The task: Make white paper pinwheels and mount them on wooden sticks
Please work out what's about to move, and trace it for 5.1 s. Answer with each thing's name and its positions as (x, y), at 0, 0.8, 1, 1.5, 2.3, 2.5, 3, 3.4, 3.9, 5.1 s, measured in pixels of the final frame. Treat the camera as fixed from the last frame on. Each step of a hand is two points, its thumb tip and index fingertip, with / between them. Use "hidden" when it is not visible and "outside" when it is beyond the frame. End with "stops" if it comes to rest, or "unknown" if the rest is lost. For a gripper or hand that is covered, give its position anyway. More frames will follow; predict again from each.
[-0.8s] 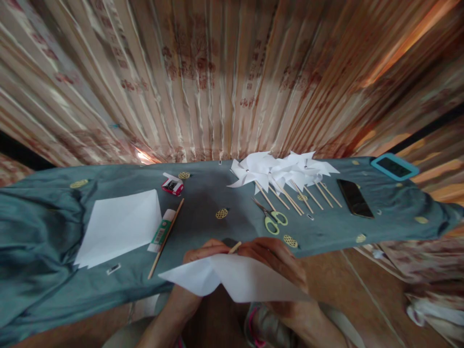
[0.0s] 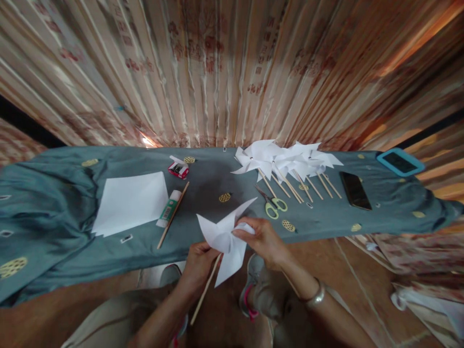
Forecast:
white paper pinwheel on a wooden stick: (226, 240) (214, 241) (213, 241) (215, 240) (214, 240) (215, 241) (213, 240) (226, 240) (254, 239) hidden
left hand: (231, 247)/(226, 252) (220, 254)/(217, 253) (220, 255)/(214, 260) (220, 253)/(215, 262) (219, 252)/(214, 260) (219, 253)/(214, 261) (217, 254)/(215, 264) (214, 249)/(222, 263) (221, 235)/(239, 224) unknown
right hand: (232, 231)/(236, 237) (220, 238)/(219, 238) (220, 237)/(219, 238) (221, 238)/(224, 236) (220, 236)/(227, 236) (220, 236)/(226, 236) (220, 237)/(226, 238) (228, 228)/(219, 225) (252, 233)/(240, 221) (260, 207)/(273, 168)

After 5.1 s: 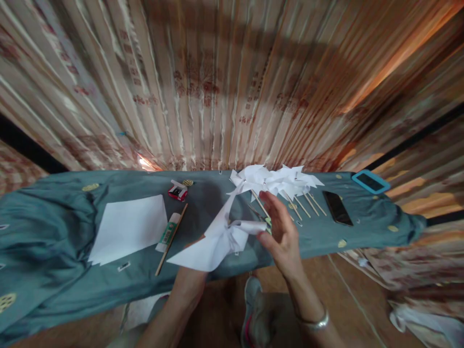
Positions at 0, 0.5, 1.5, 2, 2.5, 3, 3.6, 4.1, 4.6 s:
white paper pinwheel on a wooden stick: hidden (212, 203) (239, 206) (237, 208) (239, 208) (250, 213) (256, 218) (258, 222) (258, 221)
right hand: (257, 230)/(266, 195) (221, 250)/(214, 250) (257, 219)/(252, 213) (249, 224)/(244, 220) (268, 213)/(263, 205) (271, 214)/(266, 210) (291, 209)/(273, 205) (279, 210)/(273, 215) (281, 212)/(272, 214)

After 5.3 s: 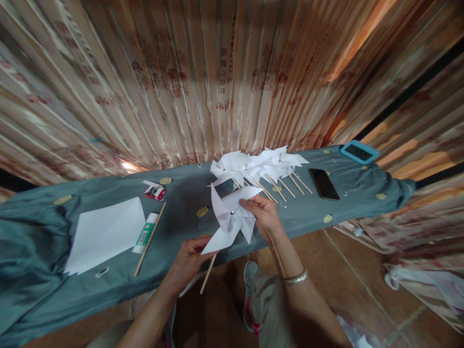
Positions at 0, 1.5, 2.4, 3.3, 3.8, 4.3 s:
white paper pinwheel on a wooden stick: (232, 214) (218, 210) (229, 218) (230, 225) stops
left hand: (224, 251)/(223, 249) (218, 241)/(221, 237) (215, 249)/(219, 244) (216, 250)/(220, 247) (217, 251)/(222, 250) (216, 250)/(223, 249)
right hand: (240, 201)/(242, 200) (220, 208)/(223, 203) (235, 216)/(238, 185) (235, 222)/(236, 195) (233, 222)/(234, 200) (231, 220)/(232, 203)

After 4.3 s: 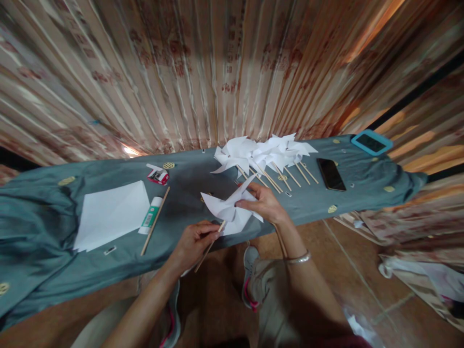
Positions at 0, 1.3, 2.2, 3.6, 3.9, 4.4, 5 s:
white paper pinwheel on a wooden stick: (232, 208) (230, 190) (229, 191) (198, 174) (187, 173) (227, 190) (239, 200)
left hand: (220, 234)/(226, 233) (226, 221)/(228, 215) (226, 220)/(231, 217) (208, 209)/(205, 206) (204, 204)/(202, 202) (220, 221)/(222, 219) (228, 230)/(231, 228)
right hand: (236, 205)/(237, 189) (234, 190)/(233, 188) (232, 190)/(232, 186) (237, 194)/(230, 204) (206, 219)/(207, 219) (261, 176)/(262, 175) (244, 194)/(244, 183)

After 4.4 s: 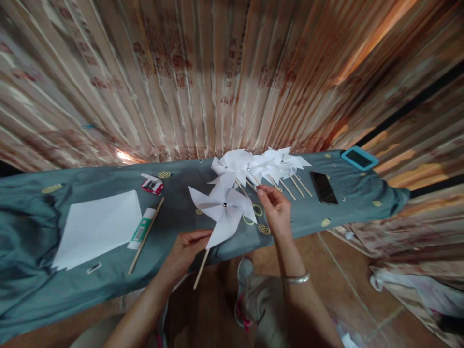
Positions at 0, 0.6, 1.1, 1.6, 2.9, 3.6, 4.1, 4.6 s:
white paper pinwheel on a wooden stick: (224, 205) (237, 216) (237, 214) (232, 208) (191, 184) (226, 165) (227, 168) (225, 171)
left hand: (216, 238)/(218, 234) (224, 248)/(228, 245) (224, 252)/(226, 246) (225, 241)/(225, 236) (205, 214)/(202, 211) (204, 224)/(202, 216) (187, 233)/(187, 224) (145, 235)/(149, 224)
right hand: (258, 191)/(259, 190) (242, 209)/(242, 198) (242, 210)/(241, 199) (237, 205)/(237, 199) (203, 234)/(207, 237) (241, 200)/(240, 203) (242, 200)/(244, 203) (241, 197)/(246, 199)

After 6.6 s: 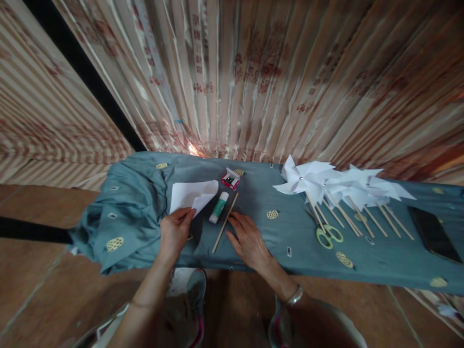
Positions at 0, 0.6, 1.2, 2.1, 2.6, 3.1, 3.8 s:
square white paper sheet: (196, 199) (205, 208) (266, 217) (285, 220) (278, 234) (277, 231) (273, 229)
left hand: (195, 210)/(196, 212) (192, 210)/(194, 211) (260, 247)/(267, 245) (258, 215)/(254, 219) (256, 223)/(256, 199) (268, 251)/(273, 241) (260, 251)/(266, 251)
right hand: (228, 232)/(225, 220) (228, 232)/(224, 220) (303, 203)/(275, 204) (332, 208)/(315, 201) (300, 236)/(291, 225) (291, 239)/(284, 221) (291, 238)/(287, 230)

